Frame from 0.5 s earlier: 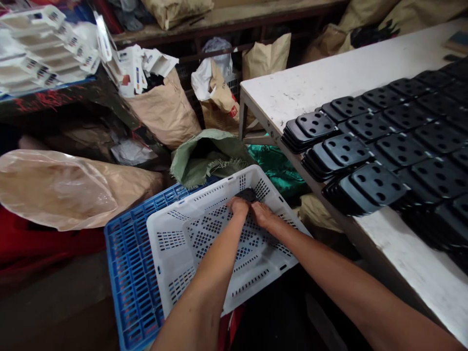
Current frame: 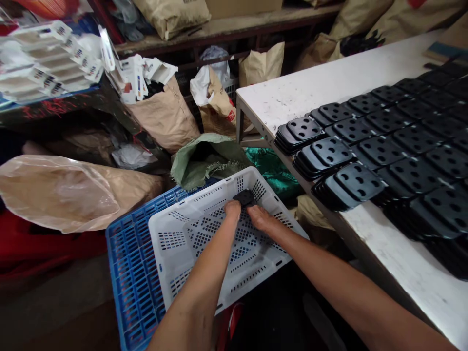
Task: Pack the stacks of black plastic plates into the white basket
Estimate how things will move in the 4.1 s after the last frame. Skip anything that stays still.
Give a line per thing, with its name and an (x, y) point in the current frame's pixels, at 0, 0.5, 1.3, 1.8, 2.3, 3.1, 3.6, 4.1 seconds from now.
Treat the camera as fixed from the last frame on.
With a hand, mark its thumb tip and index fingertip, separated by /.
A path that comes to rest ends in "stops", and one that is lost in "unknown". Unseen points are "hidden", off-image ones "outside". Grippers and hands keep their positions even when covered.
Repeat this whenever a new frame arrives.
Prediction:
stack of black plastic plates: (351, 186) (351, 186) (357, 186) (344, 198) (336, 205) (248, 218) (249, 212) (249, 210)
right hand: (242, 216)/(243, 214) (265, 248)/(256, 249) (370, 316)/(350, 318) (398, 242)/(382, 214) (352, 200)/(334, 187) (251, 214)/(249, 211) unknown

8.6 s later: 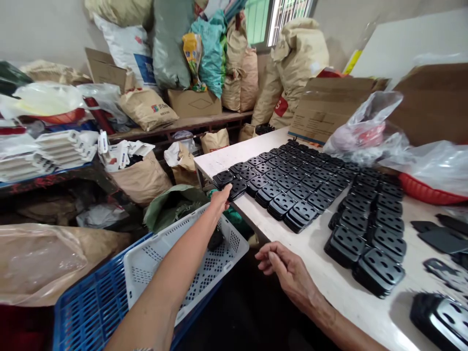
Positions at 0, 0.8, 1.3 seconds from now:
right hand: (267, 247)/(259, 254) (250, 207)/(250, 202) (243, 196)/(241, 190)

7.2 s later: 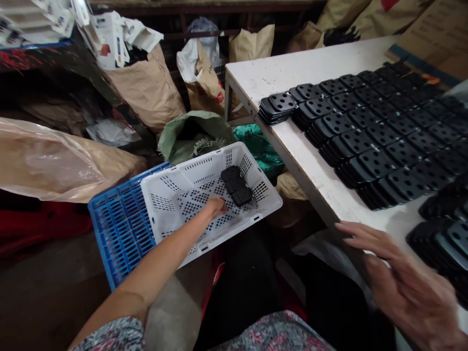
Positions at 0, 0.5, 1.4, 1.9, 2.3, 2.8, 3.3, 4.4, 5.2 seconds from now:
left hand: (225, 190)/(226, 190) (283, 276)/(281, 277) (281, 262)/(278, 261) stops
right hand: (360, 253)/(339, 240) (348, 256)/(332, 236) (337, 260)/(325, 246) stops

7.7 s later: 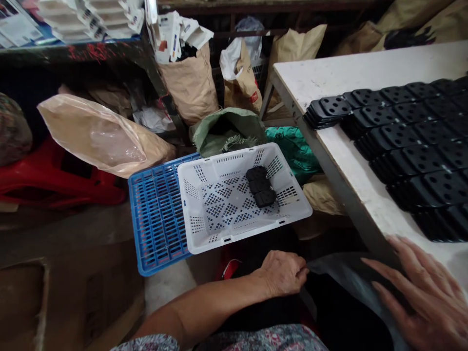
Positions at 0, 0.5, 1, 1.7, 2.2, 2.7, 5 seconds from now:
stack of black plastic plates: (328, 111) (328, 111) (328, 111) (328, 111) (328, 111) (328, 111) (317, 121)
left hand: (307, 273)/(300, 275) (308, 274)/(302, 275) (306, 271)/(298, 273) (302, 271)/(297, 272) (304, 272)/(297, 272) (304, 273)/(299, 273) (329, 109)/(305, 123)

